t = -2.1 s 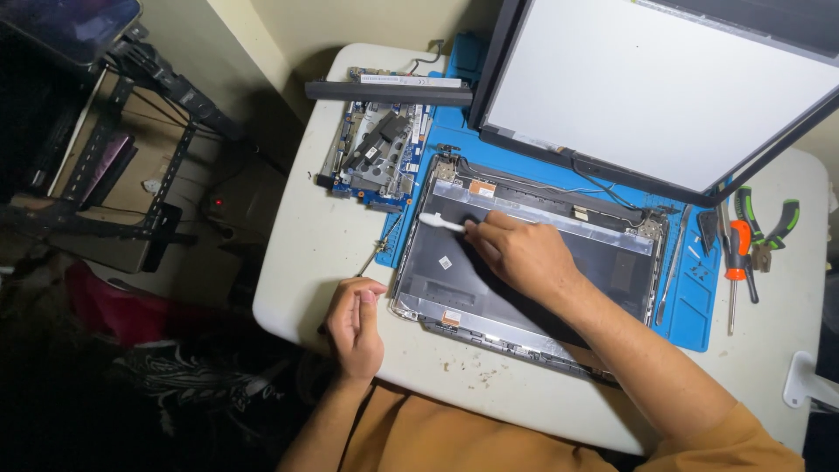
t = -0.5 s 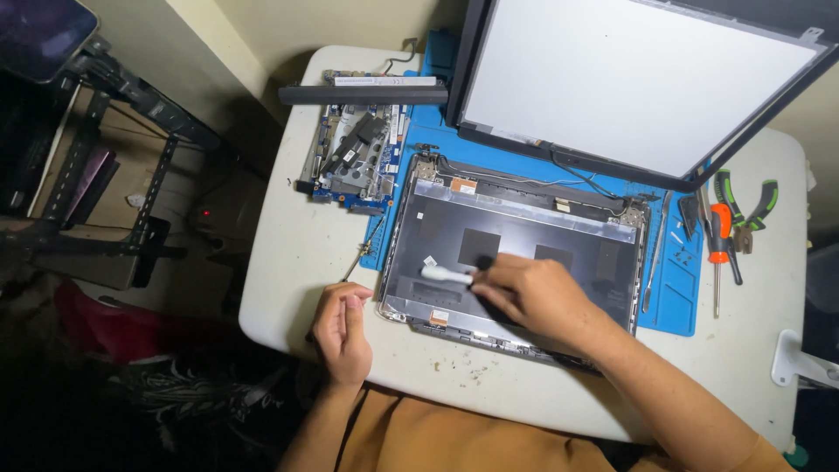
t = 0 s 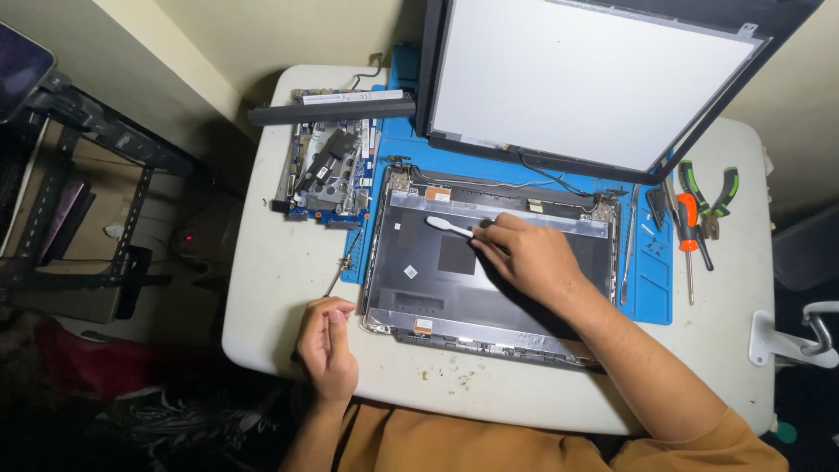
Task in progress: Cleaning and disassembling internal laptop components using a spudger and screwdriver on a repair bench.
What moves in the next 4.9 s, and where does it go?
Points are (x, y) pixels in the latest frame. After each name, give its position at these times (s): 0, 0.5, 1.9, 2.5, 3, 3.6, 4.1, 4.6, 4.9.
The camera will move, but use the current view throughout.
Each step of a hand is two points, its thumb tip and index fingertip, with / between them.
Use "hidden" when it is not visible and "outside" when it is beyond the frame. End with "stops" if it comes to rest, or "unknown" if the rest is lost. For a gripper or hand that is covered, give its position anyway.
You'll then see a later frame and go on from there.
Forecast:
white and black toothbrush: (471, 235) (466, 196) (451, 236) (414, 230) (386, 111) (385, 91) (374, 85) (378, 103) (387, 115)
left hand: (333, 315)/(352, 308) (334, 314)/(352, 309) (385, 311)/(397, 310) (404, 238)/(401, 230) (390, 88)/(391, 81) (382, 53)/(380, 58) (369, 48)/(370, 47) (379, 75)/(378, 71) (392, 94)/(389, 86)
right hand: (475, 243)/(482, 243) (466, 204)/(470, 200) (451, 252)/(454, 244) (440, 225)/(422, 225) (401, 286)/(396, 236) (419, 280)/(408, 218) stops

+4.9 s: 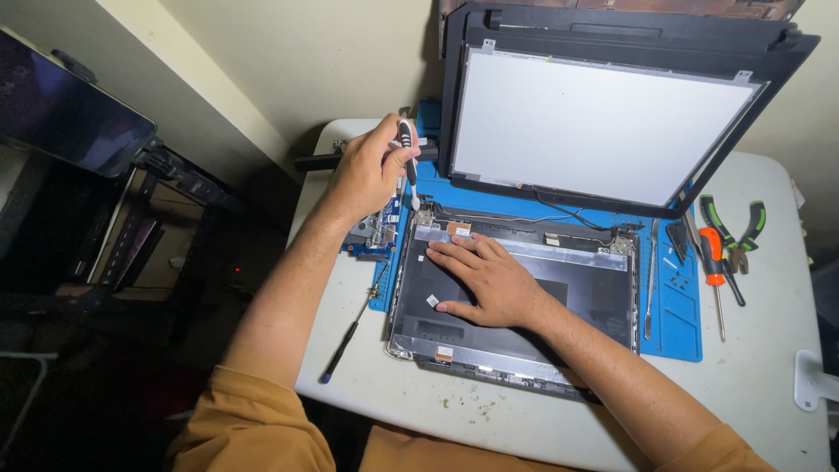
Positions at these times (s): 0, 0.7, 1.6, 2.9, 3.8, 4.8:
white and black toothbrush: (409, 163) (409, 145) (493, 174) (640, 192) (625, 197) (595, 222)
left hand: (413, 145)/(410, 138) (413, 131)/(413, 126) (490, 157)/(485, 156) (643, 170)/(631, 168) (624, 175)/(616, 174) (587, 209)/(571, 204)
right hand: (435, 308)/(430, 255) (434, 310)/(429, 254) (466, 321)/(452, 267) (508, 321)/(506, 274) stops

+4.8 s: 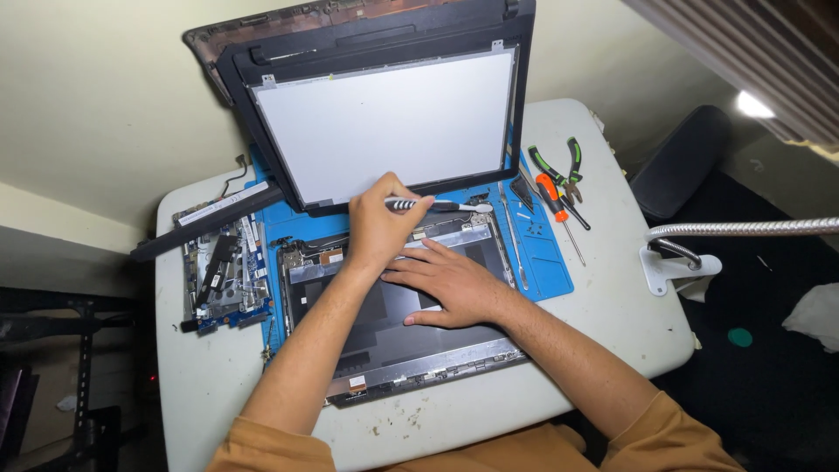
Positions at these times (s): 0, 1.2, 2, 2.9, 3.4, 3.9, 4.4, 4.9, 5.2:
white and black toothbrush: (440, 206) (455, 227) (381, 249) (296, 277) (288, 284) (288, 284) (274, 295) (285, 284) (287, 274)
left hand: (429, 197)/(414, 198) (433, 247)/(453, 229) (352, 274)/(375, 258) (274, 307)/(294, 281) (279, 328)/(287, 291) (287, 326)/(288, 291) (269, 343)/(271, 304) (290, 323)/(286, 291) (290, 307)/(284, 280)
right hand: (402, 324)/(386, 279) (408, 319)/(403, 283) (402, 321)/(384, 275) stops

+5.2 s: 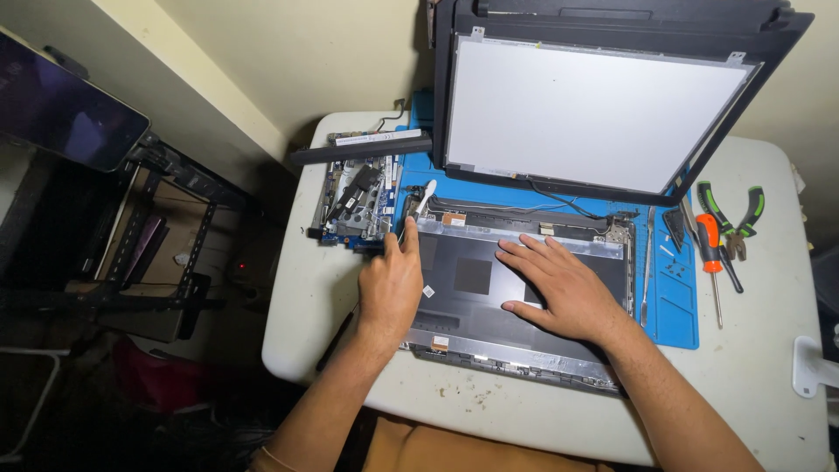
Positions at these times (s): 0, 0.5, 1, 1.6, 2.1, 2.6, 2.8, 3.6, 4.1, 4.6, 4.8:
white and black toothbrush: (413, 222) (397, 232) (370, 206) (367, 209) (414, 240) (438, 234) (489, 244) (472, 254) (494, 275) (485, 279) (485, 279)
left hand: (406, 252)/(408, 225) (380, 269)/(393, 241) (358, 214)/(364, 206) (359, 226)/(361, 214) (387, 267)/(412, 242) (407, 272)/(430, 237) (459, 280)/(486, 248) (444, 290)/(464, 256) (492, 290)/(491, 266) (526, 84)/(538, 39) (530, 86)/(540, 42)
right hand: (502, 307)/(499, 257) (502, 306)/(499, 257) (502, 306)/(499, 257) (503, 306)/(498, 257) (501, 307)/(498, 259) (509, 307)/(516, 259) (507, 306)/(517, 261) (549, 257)/(548, 261) (638, 183)/(657, 160) (660, 153)/(717, 135) (656, 155)/(721, 131)

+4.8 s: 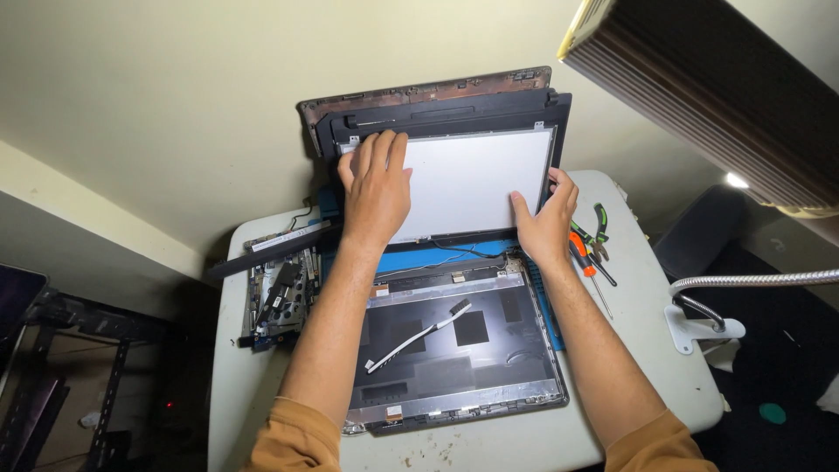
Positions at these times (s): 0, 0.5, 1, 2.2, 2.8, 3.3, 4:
white-backed LCD panel: (448, 186) (446, 197) (447, 193) (446, 210) (455, 218) stops
left hand: (407, 171)/(403, 139) (403, 170)/(402, 151) (398, 171)/(402, 151) (417, 181)/(406, 179) (424, 185)/(413, 182) (421, 187)/(414, 185) (415, 191)/(405, 189)
right hand: (518, 200)/(553, 174) (491, 125)/(488, 119) (464, 125)/(466, 112) (438, 123)/(438, 111) (447, 129)/(449, 117) (450, 130)/(449, 117) (449, 136)/(448, 127)

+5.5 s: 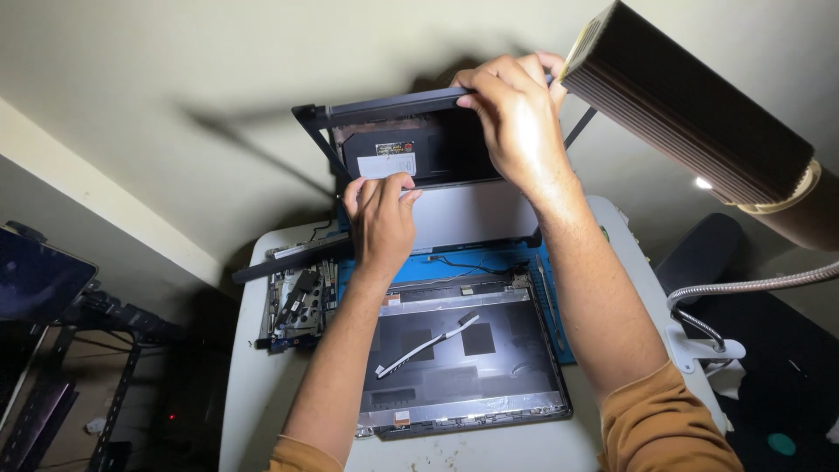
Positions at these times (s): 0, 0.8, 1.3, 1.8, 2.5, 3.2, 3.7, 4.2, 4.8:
white and black toothbrush: (429, 345) (429, 345) (435, 338) (324, 389) (343, 377) (316, 346) (269, 345) (340, 350) (370, 330)
black laptop screen bezel: (448, 170) (469, 101) (496, 189) (461, 321) (452, 387) (466, 380) (468, 299) (463, 329) (449, 310)
left hand: (416, 190)/(412, 190) (415, 196)/(407, 165) (450, 346)/(432, 325) (319, 379)/(334, 380) (356, 398)/(337, 378) (346, 361)/(327, 348) (310, 343)/(303, 335) (357, 359)/(361, 350) (358, 343)/(368, 331)
right hand: (463, 90)/(456, 94) (514, 73)/(483, 32) (515, 114)/(511, 110) (460, 232)/(468, 250) (461, 318)/(458, 304) (529, 322)/(507, 298) (563, 291)/(561, 271) (536, 385)/(522, 384) (512, 379)/(501, 369)

